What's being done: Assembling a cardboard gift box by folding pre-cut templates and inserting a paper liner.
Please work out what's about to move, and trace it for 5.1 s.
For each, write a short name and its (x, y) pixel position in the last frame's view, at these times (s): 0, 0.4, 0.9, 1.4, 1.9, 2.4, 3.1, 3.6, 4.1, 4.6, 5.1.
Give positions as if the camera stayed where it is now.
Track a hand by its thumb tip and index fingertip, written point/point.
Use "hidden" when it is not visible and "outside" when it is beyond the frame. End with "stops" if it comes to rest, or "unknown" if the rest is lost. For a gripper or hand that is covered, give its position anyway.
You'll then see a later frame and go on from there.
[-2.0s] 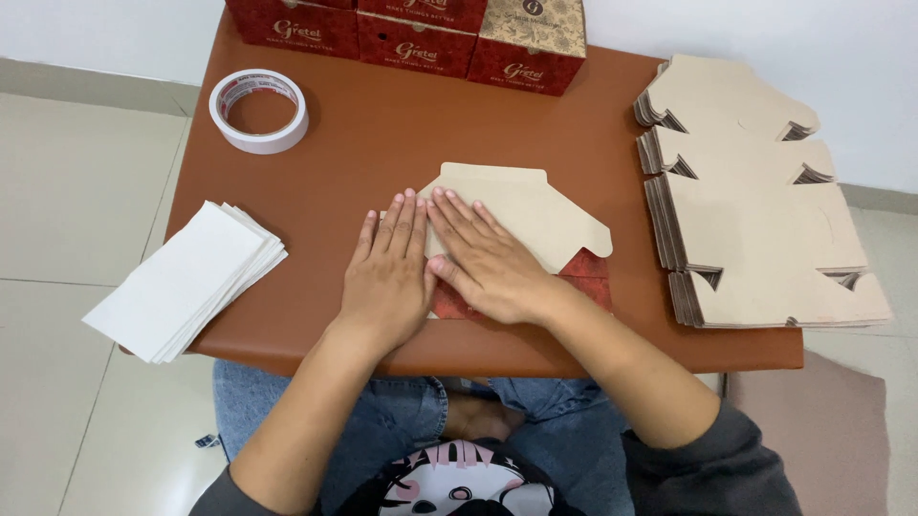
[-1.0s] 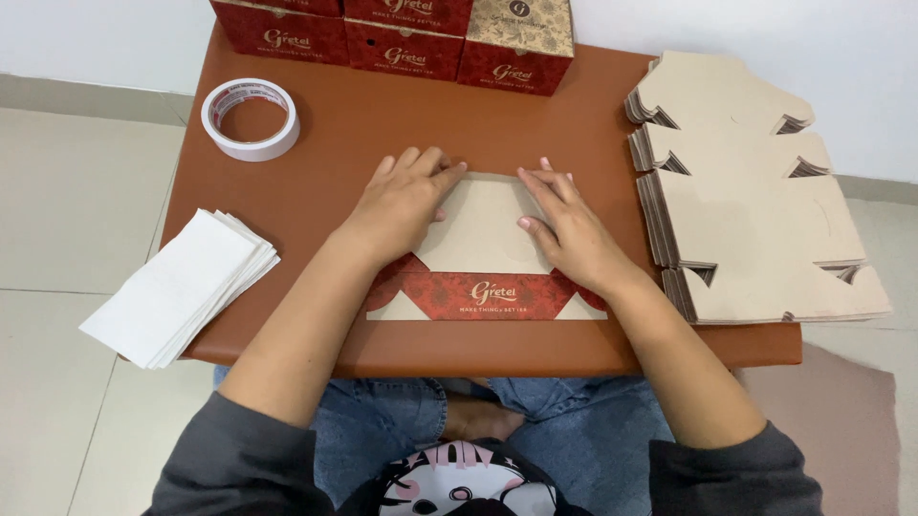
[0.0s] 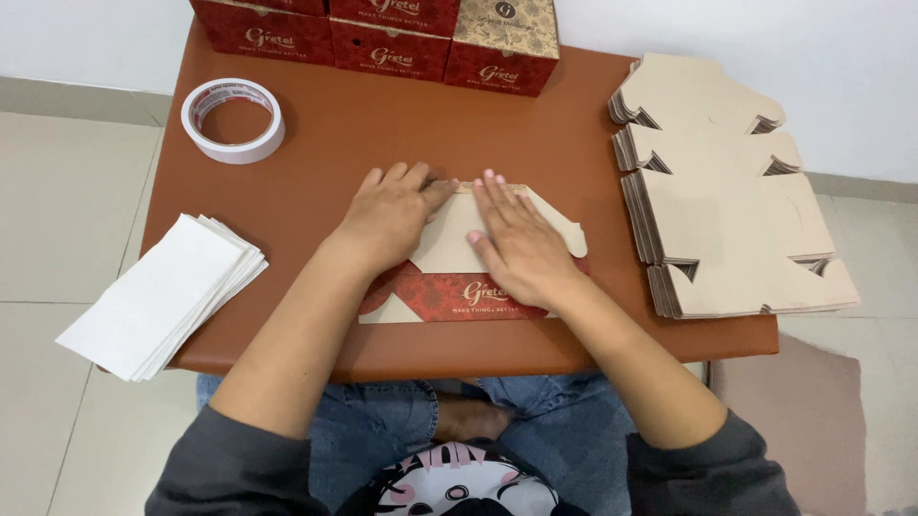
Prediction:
left hand: (426, 214)/(445, 190) (458, 223)/(490, 185) (469, 225)/(486, 188) (470, 228)/(495, 200) (467, 226)/(491, 196) (407, 257)/(357, 228) (464, 286)/(438, 215) (479, 315)/(439, 228) (474, 285)/(432, 214) (435, 266)/(413, 156) (408, 214)/(406, 163)
right hand: (473, 236)/(478, 185) (547, 255)/(575, 209) (510, 273)/(515, 210) (508, 237)/(510, 196) (509, 311)/(511, 255) (501, 308)/(511, 249) (501, 309)/(511, 250) (503, 309)/(513, 251) (502, 309)/(511, 253) (517, 296)/(566, 227) (581, 270)/(615, 227)

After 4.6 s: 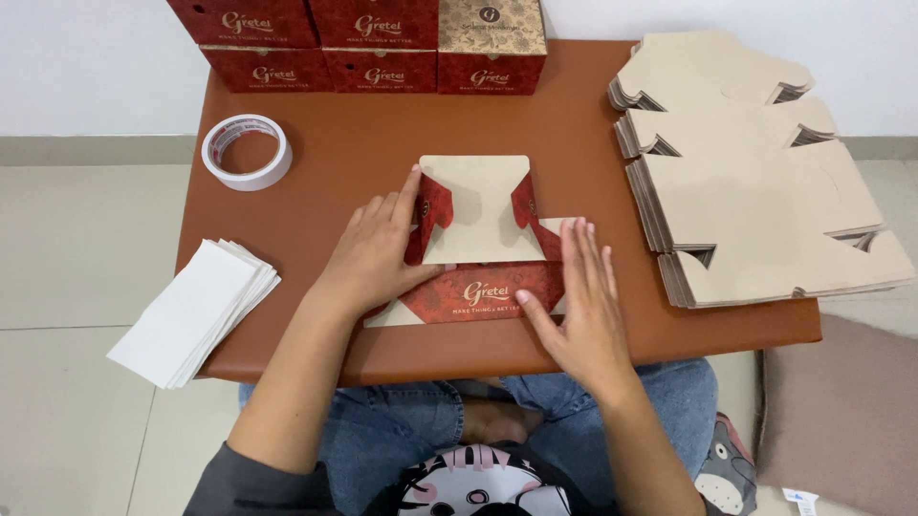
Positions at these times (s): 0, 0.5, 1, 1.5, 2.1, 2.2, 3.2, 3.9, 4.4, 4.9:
red and tan cardboard gift box template: (478, 247) (479, 247) (468, 246) (459, 245) (462, 253) (464, 254) (462, 250) stops
left hand: (441, 271)/(411, 168) (406, 224)/(401, 176) (410, 211)/(400, 164) (419, 362)/(430, 331) (463, 385)/(477, 324) (483, 375)/(494, 315) (423, 408)/(438, 357) (475, 398)/(467, 344) (491, 402)/(479, 329) (485, 391)/(483, 329)
right hand: (520, 296)/(565, 224) (588, 265)/(621, 219) (607, 305)/(617, 285) (603, 322)/(596, 314) (558, 367)/(560, 311) (530, 383)/(528, 333) (496, 407)/(498, 348) (498, 405)/(497, 345) (537, 378)/(525, 328) (545, 329)/(555, 267)

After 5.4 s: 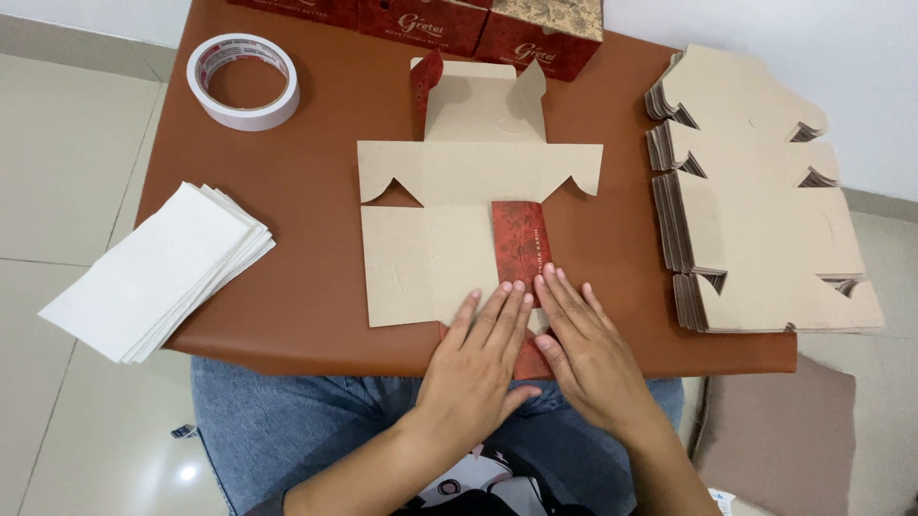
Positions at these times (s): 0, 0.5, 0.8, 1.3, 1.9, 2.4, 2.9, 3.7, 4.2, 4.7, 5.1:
red and tan cardboard gift box template: (479, 229) (476, 233) (476, 236) (482, 234) (492, 229) (496, 227) (494, 258) stops
left hand: (541, 390)/(524, 298) (536, 387)/(522, 299) (541, 387)/(521, 297) (473, 400)/(373, 296) (496, 383)/(459, 269) (496, 319)/(460, 203) (411, 322)/(416, 217) (426, 317)/(367, 225) (342, 157)/(351, 136) (409, 154)/(446, 190) (435, 158)/(441, 209)
right hand: (538, 338)/(539, 279) (526, 279)/(525, 217) (525, 328)/(533, 256) (513, 354)/(533, 276) (512, 354)/(538, 276) (518, 352)/(537, 271) (586, 328)/(610, 255) (588, 241)/(538, 228) (604, 231)/(539, 221) (610, 234)/(542, 226) (609, 246)/(547, 228)

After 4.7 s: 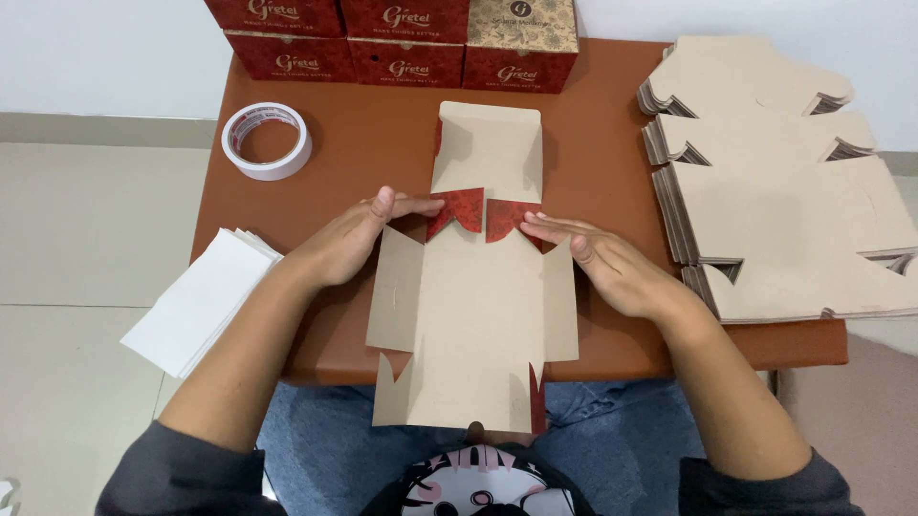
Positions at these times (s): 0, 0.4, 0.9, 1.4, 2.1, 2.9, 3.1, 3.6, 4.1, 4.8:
red and tan cardboard gift box template: (482, 269) (481, 270) (483, 266) (484, 265) (482, 248) (480, 260) (480, 254) stops
left hand: (386, 183)/(436, 210) (408, 184)/(434, 227) (423, 213)/(426, 245) (434, 236)/(428, 177) (397, 201)/(392, 180) (373, 399)/(384, 377) (385, 394)/(395, 365) (404, 371)/(400, 362) (428, 362)/(422, 350) (521, 428)/(520, 367)
right hand: (584, 232)/(533, 233) (585, 244)/(539, 234) (569, 246)/(533, 237) (601, 219)/(553, 193) (588, 243)/(584, 209) (625, 385)/(607, 352) (586, 398)/(591, 337) (585, 380)/(618, 351) (605, 358)/(617, 305) (590, 349)/(571, 338)

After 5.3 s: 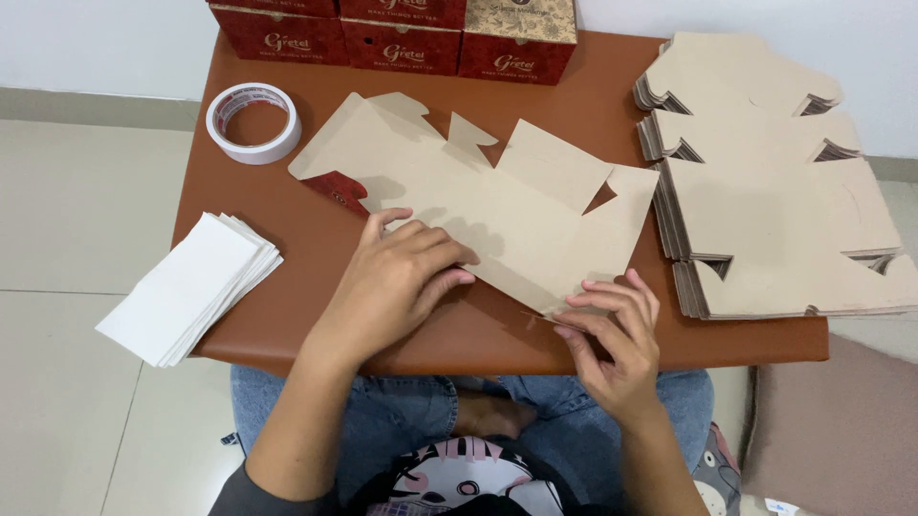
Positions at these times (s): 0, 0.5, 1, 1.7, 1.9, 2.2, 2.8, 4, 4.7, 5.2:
red and tan cardboard gift box template: (488, 212) (484, 212) (479, 209) (478, 211) (476, 211) (473, 210) (451, 222) (476, 205) (480, 220) (487, 219)
left hand: (470, 278)/(465, 267) (477, 265)/(476, 264) (483, 264)/(487, 260) (485, 267)/(494, 258) (485, 265)/(502, 252) (503, 281)/(510, 265) (375, 252)/(400, 265) (424, 317)/(422, 312) (414, 303)/(413, 303) (436, 295)/(451, 281)
right hand: (553, 321)/(554, 319) (567, 307)/(592, 306) (568, 288)/(575, 284) (552, 291)/(555, 288) (542, 285)/(530, 280) (536, 296)/(526, 273) (608, 291)/(594, 285) (488, 289)/(491, 287) (464, 283)/(460, 299) (464, 287)/(460, 298)

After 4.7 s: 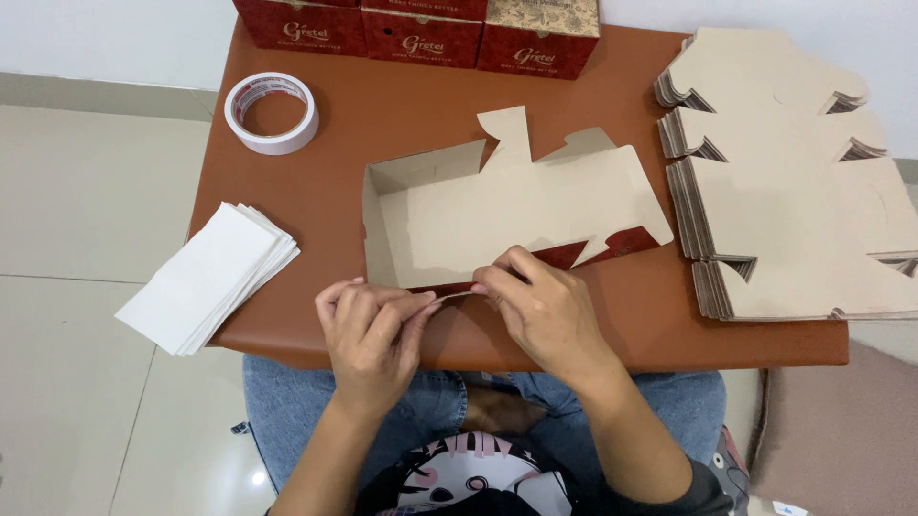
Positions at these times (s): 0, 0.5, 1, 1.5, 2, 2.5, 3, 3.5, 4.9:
left hand: (434, 297)/(434, 297) (458, 290)/(474, 277) (441, 293)/(429, 276) (434, 284)/(425, 288) (435, 288)/(426, 290) (473, 319)/(466, 314) (376, 276)/(422, 263) (472, 271)/(465, 282) (492, 274)/(510, 272)
right hand: (485, 279)/(481, 294) (485, 282)/(480, 293) (594, 274)/(602, 248) (544, 280)/(538, 277) (533, 273)/(525, 273) (491, 303)/(468, 292) (634, 263)/(607, 234) (534, 297)/(530, 297) (535, 294)/(529, 292)

